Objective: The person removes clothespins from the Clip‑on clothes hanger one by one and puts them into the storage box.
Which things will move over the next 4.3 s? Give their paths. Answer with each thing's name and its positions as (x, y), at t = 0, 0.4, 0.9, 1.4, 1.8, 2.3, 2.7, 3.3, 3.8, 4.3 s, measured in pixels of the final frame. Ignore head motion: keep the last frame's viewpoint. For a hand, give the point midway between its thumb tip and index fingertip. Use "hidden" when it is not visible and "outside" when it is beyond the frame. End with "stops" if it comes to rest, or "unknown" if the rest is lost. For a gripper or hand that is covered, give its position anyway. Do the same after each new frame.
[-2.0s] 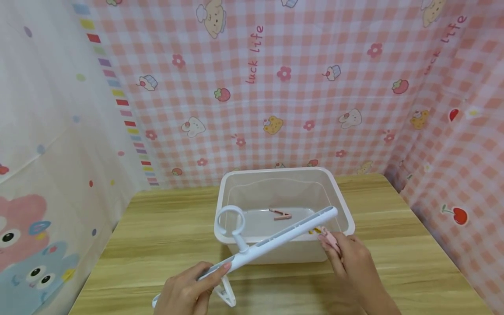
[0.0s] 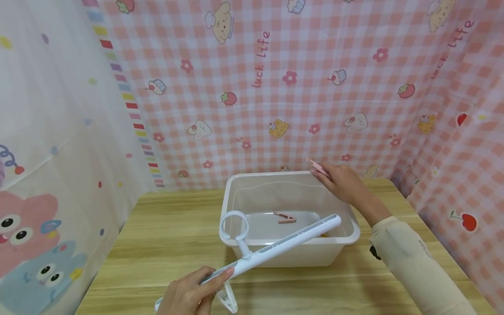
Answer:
white clip-on clothes hanger: (250, 260) (250, 260) (249, 258) (250, 258) (252, 257) (255, 257) (260, 259) (266, 259) (288, 249) (318, 234)
pink clothespin: (317, 167) (318, 167) hidden hidden hidden hidden hidden hidden (312, 226) (312, 226)
gray clothespin: hidden hidden hidden hidden hidden hidden hidden hidden (193, 279) (219, 248)
beige clothespin: hidden hidden hidden hidden hidden hidden hidden hidden (220, 276) (243, 250)
left hand: (226, 269) (227, 271) (225, 268) (227, 265) (228, 267) (232, 267) (236, 267) (241, 266) (209, 254) (206, 235)
right hand: (313, 174) (312, 174) (308, 166) (313, 164) (283, 209) (269, 250) (274, 257) (280, 258) (301, 248) (329, 240)

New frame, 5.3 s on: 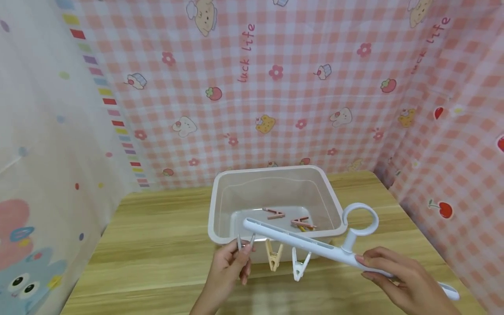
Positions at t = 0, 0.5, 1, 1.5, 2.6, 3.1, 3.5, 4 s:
white clip-on clothes hanger: (346, 255) (355, 259) (360, 260) (363, 259) (365, 258) stops
gray clothespin: (245, 248) (250, 241) (255, 246) (255, 238) (258, 238) (259, 241) (257, 238) (260, 235)
beige clothespin: (274, 256) (283, 256) (287, 258) stops
left hand: (252, 246) (257, 245) (258, 241) (261, 240) (264, 240) stops
right hand: (356, 263) (363, 267) (369, 269) (373, 268) (374, 267) (374, 268) stops

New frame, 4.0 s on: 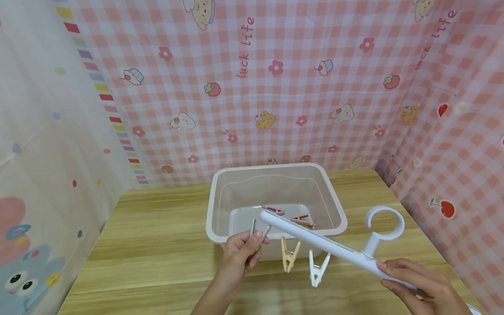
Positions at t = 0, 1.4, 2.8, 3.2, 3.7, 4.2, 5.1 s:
white clip-on clothes hanger: (367, 261) (365, 262) (393, 262) stops
gray clothespin: (258, 234) (262, 239) (252, 180) (252, 181) (251, 177) (261, 218) (261, 218)
beige clothespin: (289, 256) (296, 262) (321, 249) stops
left hand: (264, 236) (262, 233) (248, 186) (248, 185) (250, 181) (259, 166) (277, 201)
right hand: (376, 272) (375, 271) (401, 276) (403, 276) (402, 276) (402, 276) (399, 274)

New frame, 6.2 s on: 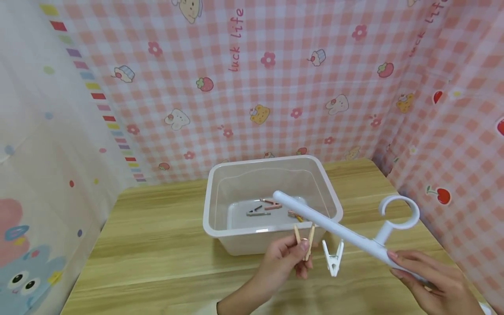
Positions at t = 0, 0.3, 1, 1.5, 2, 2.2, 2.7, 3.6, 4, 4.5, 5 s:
beige clothespin: (305, 242) (304, 242) (300, 239) (298, 235) (294, 235) (293, 235) (295, 231) stops
left hand: (310, 242) (310, 244) (304, 247) (295, 245) (296, 241) (295, 241) (299, 240) (293, 242) (297, 237) (295, 237) (290, 240)

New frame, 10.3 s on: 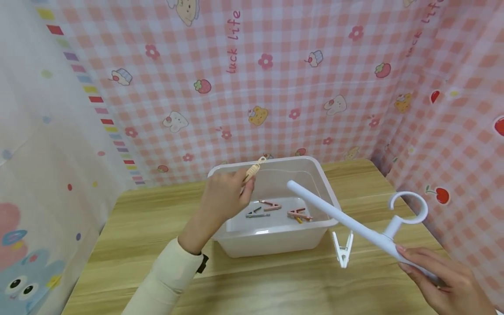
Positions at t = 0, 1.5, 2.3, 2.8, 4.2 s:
white clip-on clothes hanger: (386, 242) (379, 245) (379, 245) (380, 245) (374, 243)
beige clothespin: (253, 171) (248, 150) (251, 152) (264, 207) hidden
left hand: (247, 182) (242, 160) (247, 159) (252, 144) (271, 179)
right hand: (392, 254) (386, 257) (386, 257) (387, 257) (382, 255)

